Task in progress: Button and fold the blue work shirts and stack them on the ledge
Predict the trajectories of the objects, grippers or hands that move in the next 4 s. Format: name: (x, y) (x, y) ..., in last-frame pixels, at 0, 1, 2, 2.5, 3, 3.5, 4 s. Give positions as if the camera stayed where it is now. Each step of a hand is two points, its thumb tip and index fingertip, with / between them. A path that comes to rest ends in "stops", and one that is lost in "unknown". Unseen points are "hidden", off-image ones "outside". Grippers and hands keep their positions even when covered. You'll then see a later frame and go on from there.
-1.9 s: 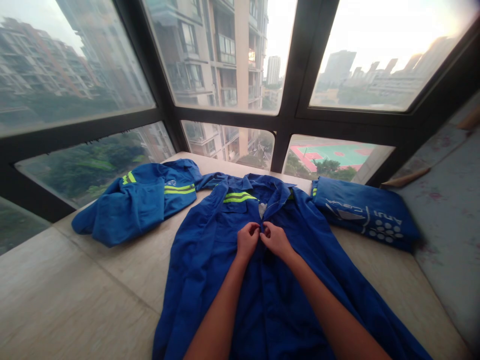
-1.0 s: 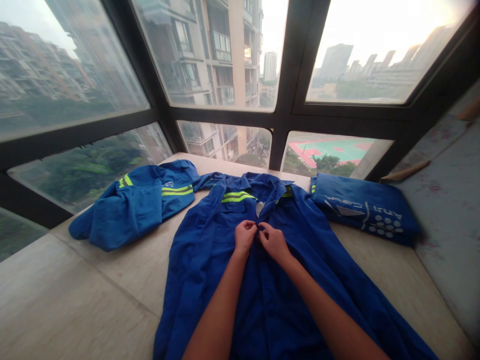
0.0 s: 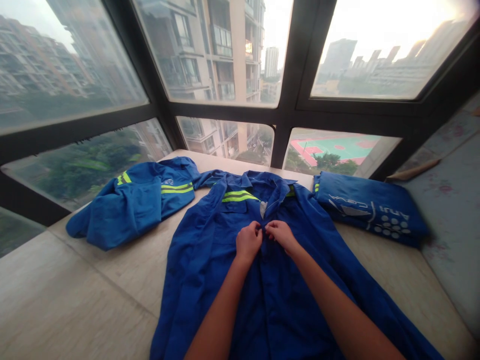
left hand: (261, 231)/(262, 227) (256, 203)/(256, 203) (257, 198)/(258, 197) (258, 198)/(259, 199) (257, 200)/(257, 199) (256, 199)/(255, 198) (259, 208)/(258, 203)
right hand: (267, 225)/(265, 229) (275, 200)/(274, 198) (263, 199)/(261, 196) (259, 204)/(256, 197) (261, 205)/(258, 201) (261, 198)/(260, 200) (262, 204)/(262, 208)

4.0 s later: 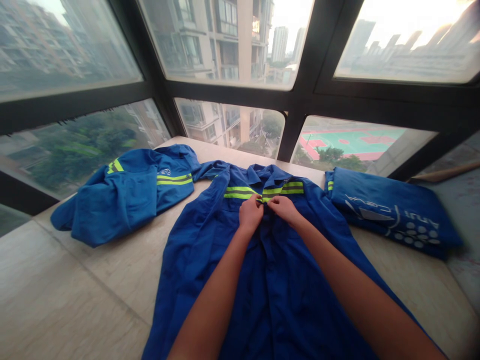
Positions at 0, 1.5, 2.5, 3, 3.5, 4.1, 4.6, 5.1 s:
blue work shirt with yellow stripes: (266, 247) (260, 249) (335, 239) outside (262, 238) (260, 231) (258, 237) (262, 241)
left hand: (264, 205)/(264, 200) (233, 145)/(234, 146) unknown
right hand: (268, 201)/(267, 205) (298, 164)/(293, 160) unknown

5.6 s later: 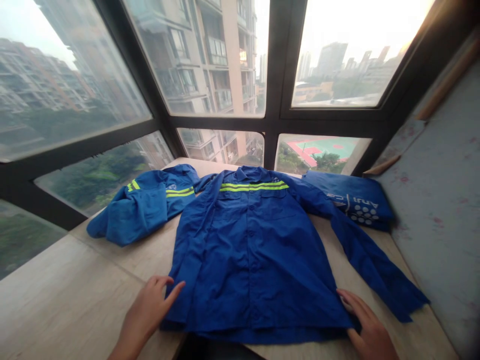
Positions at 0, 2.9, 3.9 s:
right hand: (353, 326)/(337, 293) (318, 274)/(309, 264) (381, 248)/(373, 247)

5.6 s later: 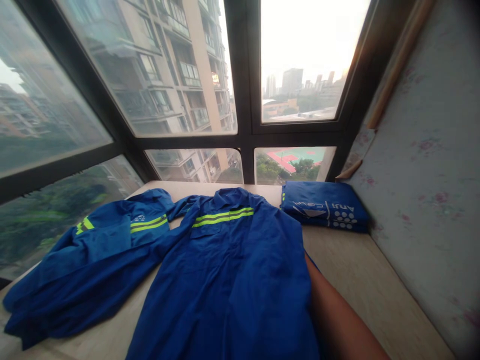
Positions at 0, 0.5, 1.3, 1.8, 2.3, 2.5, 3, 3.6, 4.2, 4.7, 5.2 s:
blue work shirt with yellow stripes: hidden hidden (239, 262) (241, 257) (237, 261) (236, 261) (238, 258) (241, 267) (242, 274) stops

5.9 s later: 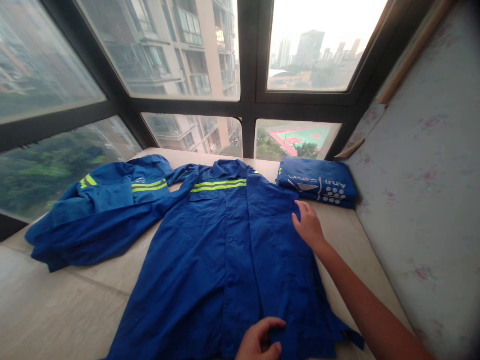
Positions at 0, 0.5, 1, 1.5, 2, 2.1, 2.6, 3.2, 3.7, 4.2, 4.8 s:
blue work shirt with yellow stripes: (233, 230) (232, 229) (231, 228) (231, 230) (232, 231) (232, 231) (232, 231) (229, 232) (223, 232) (218, 231) (229, 227)
right hand: (293, 215)/(291, 203) (285, 245)/(280, 230) (331, 281)/(326, 272) (328, 290)/(322, 284) (330, 298)/(323, 290) (329, 297)/(324, 290) (326, 291)/(318, 301) (290, 199)/(289, 199) (243, 188)/(246, 183) (239, 206)/(233, 202) (248, 208)/(244, 201)

